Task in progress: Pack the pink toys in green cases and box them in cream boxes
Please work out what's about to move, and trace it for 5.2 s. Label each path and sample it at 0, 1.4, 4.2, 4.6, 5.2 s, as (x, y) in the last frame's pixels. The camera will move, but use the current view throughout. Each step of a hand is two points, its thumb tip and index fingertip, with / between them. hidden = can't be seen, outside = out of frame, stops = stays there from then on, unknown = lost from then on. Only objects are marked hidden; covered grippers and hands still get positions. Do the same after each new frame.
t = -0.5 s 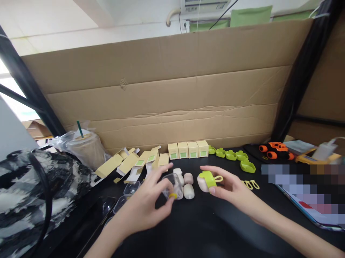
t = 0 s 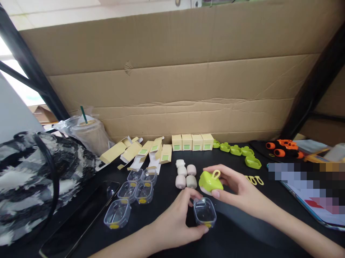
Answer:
green lid with yellow loop and pink toy: (210, 183) (205, 209) (211, 205) stops
clear case base with yellow clasp: (204, 212) (204, 219) (211, 216) stops
cream box with green label: (156, 147) (156, 147) (180, 165) (183, 168) (190, 165)
left hand: (206, 230)/(203, 204) (207, 232)/(199, 192) (176, 156)/(184, 156) (177, 163)/(170, 150) (192, 188)/(182, 155)
right hand: (210, 190)/(204, 173) (211, 225)/(199, 207) unknown

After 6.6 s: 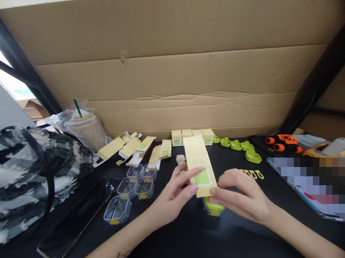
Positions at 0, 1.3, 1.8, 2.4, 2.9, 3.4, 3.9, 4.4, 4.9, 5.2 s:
green lid with yellow loop and pink toy: (214, 205) (214, 205) (222, 195) (224, 162) (213, 177) (212, 168) (212, 184) (212, 189) (208, 190) (207, 189)
clear case base with yellow clasp: (213, 211) (213, 211) (223, 206) (216, 164) (205, 187) (206, 175) (204, 192) (206, 200) stops
cream box with green label: (199, 167) (189, 171) (202, 191) (209, 195) (211, 202) (210, 197) (214, 203) stops
left hand: (195, 185)/(203, 170) (190, 175)/(182, 155) (198, 206)/(190, 174) (203, 210)/(193, 186) (205, 210)/(193, 187) (204, 210)/(201, 192) (203, 213)/(209, 207) (205, 217)/(203, 191) (203, 211)/(204, 186) (202, 211)/(203, 186)
right hand: (214, 196)/(210, 195) (217, 192)/(212, 189) (226, 207)/(212, 190) (222, 174)/(217, 155) (215, 192)/(204, 168) (212, 178)/(206, 162) (214, 197)/(202, 172) (215, 206)/(203, 181) (211, 202)/(208, 193) (208, 199)/(206, 194)

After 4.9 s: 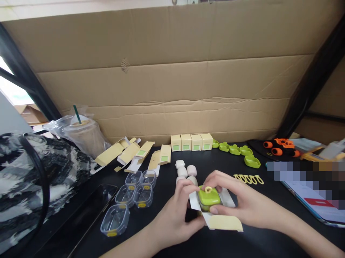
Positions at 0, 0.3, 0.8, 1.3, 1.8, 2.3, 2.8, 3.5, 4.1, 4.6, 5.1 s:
green lid with yellow loop and pink toy: (209, 196) (208, 196) (206, 203) (209, 204) hidden hidden hidden hidden hidden hidden hidden
cream box with green label: (215, 213) (213, 213) (214, 213) (213, 211) (212, 207) (210, 205) (211, 206) (211, 208) (212, 204) (176, 149) (175, 150)
left hand: (204, 219)/(204, 192) (203, 219)/(203, 193) (203, 219)/(202, 193) (206, 219)/(196, 196) (204, 225)/(205, 195) (204, 219)/(203, 195) (203, 219)/(197, 191) (205, 221)/(204, 194) (197, 218)/(198, 190) (194, 216)/(202, 215) (196, 218)/(203, 219)
right hand: (212, 210)/(209, 200) (209, 206)/(207, 201) (208, 199)/(208, 206) (219, 220)/(215, 194) (223, 207)/(215, 205) (215, 190)/(208, 182) (211, 189)/(205, 189) (211, 189)/(207, 192) (220, 202)/(212, 189) (176, 149)/(175, 144) (174, 149)/(172, 144)

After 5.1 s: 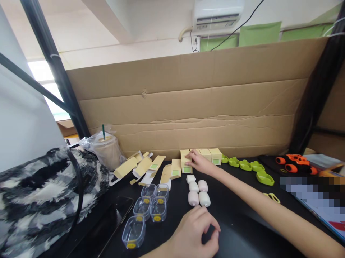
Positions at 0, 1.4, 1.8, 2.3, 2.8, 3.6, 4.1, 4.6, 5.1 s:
green case lid: (245, 166) (217, 209) (212, 204) (217, 211) (217, 203) (220, 204) (222, 203) (222, 207) (224, 212)
yellow loop strap: (251, 193) (251, 193) (252, 195) (241, 185) (219, 209) (223, 207) (224, 206) (223, 210) (222, 213)
left hand: (212, 235)/(219, 236) (209, 203)/(218, 210) (203, 190)/(211, 206) (210, 200)/(212, 213) (211, 204)/(212, 202) (217, 210)/(215, 202) (217, 209)/(218, 205) (217, 212)/(216, 208) (223, 214)/(218, 217)
right hand: (185, 162)/(183, 157) (217, 226)/(222, 231) (246, 191)/(242, 187) (238, 186)/(240, 185) (217, 211)/(218, 211) (220, 208)/(223, 216) (223, 207)/(227, 216) (223, 209)/(223, 217) (226, 220)/(223, 217)

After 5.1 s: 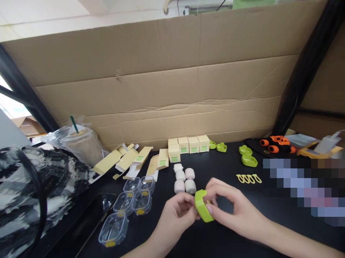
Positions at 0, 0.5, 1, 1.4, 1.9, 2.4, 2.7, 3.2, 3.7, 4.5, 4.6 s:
green case lid: (203, 206) (206, 211) (208, 209) (207, 204) (200, 206) (206, 223) (203, 221) (194, 208) (199, 212) (204, 221) (204, 223)
yellow loop strap: (204, 204) (202, 209) (199, 208) (196, 208) (198, 207) (203, 220) (201, 218) hidden hidden hidden hidden
whitish rounded toy: (190, 186) (190, 186) (190, 186) (190, 186) (190, 186) (190, 186) (199, 191) (201, 203) (199, 207) (204, 215) (204, 218)
left hand: (204, 205)/(201, 207) (204, 202)/(196, 208) (207, 212)/(195, 212) (201, 202)/(197, 206) (192, 191)/(210, 212) (200, 204)/(214, 215) (194, 212)/(206, 208) (192, 199)/(206, 201) (192, 198)/(206, 201) (197, 213)/(201, 208) (196, 214)/(201, 209)
right hand: (208, 209)/(205, 206) (207, 224)/(204, 201) (209, 226)/(206, 199) (208, 225)/(204, 195) (209, 218)/(196, 183) (197, 202)/(190, 186) (200, 196)/(201, 188) (202, 214)/(198, 197) (202, 213)/(189, 202) (204, 223)/(197, 217) (206, 224)/(197, 218)

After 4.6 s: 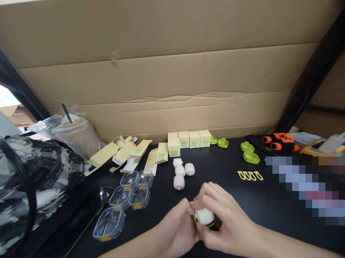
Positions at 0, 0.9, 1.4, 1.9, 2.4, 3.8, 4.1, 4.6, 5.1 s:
green case lid: (204, 220) (205, 221) (205, 223) (199, 212) (212, 180) (210, 182) (205, 197) (205, 205) (205, 208)
yellow loop strap: hidden hidden hidden hidden hidden (220, 176) (210, 189) (205, 198) (206, 203)
whitish rounded toy: (204, 216) (207, 217) (206, 219) (199, 211) (211, 176) (206, 192) hidden hidden hidden
clear case base with yellow clasp: (139, 196) (139, 196) (139, 196) (139, 196) hidden (200, 208) (204, 213) (205, 218) (205, 221)
left hand: (196, 210)/(201, 206) (198, 210)/(209, 210) (197, 212)/(207, 209) (191, 205)/(205, 198) (163, 191)/(165, 194) (206, 228)/(202, 206) (208, 228)/(198, 199) (206, 228)/(199, 198) (205, 231)/(200, 198)
right hand: (206, 221)/(197, 215) (208, 224)/(197, 214) (207, 226)/(196, 217) (208, 230)/(193, 197) (212, 185)/(207, 167) (210, 194)/(204, 171) (205, 210)/(200, 186) (205, 221)/(199, 201) (209, 223)/(203, 211)

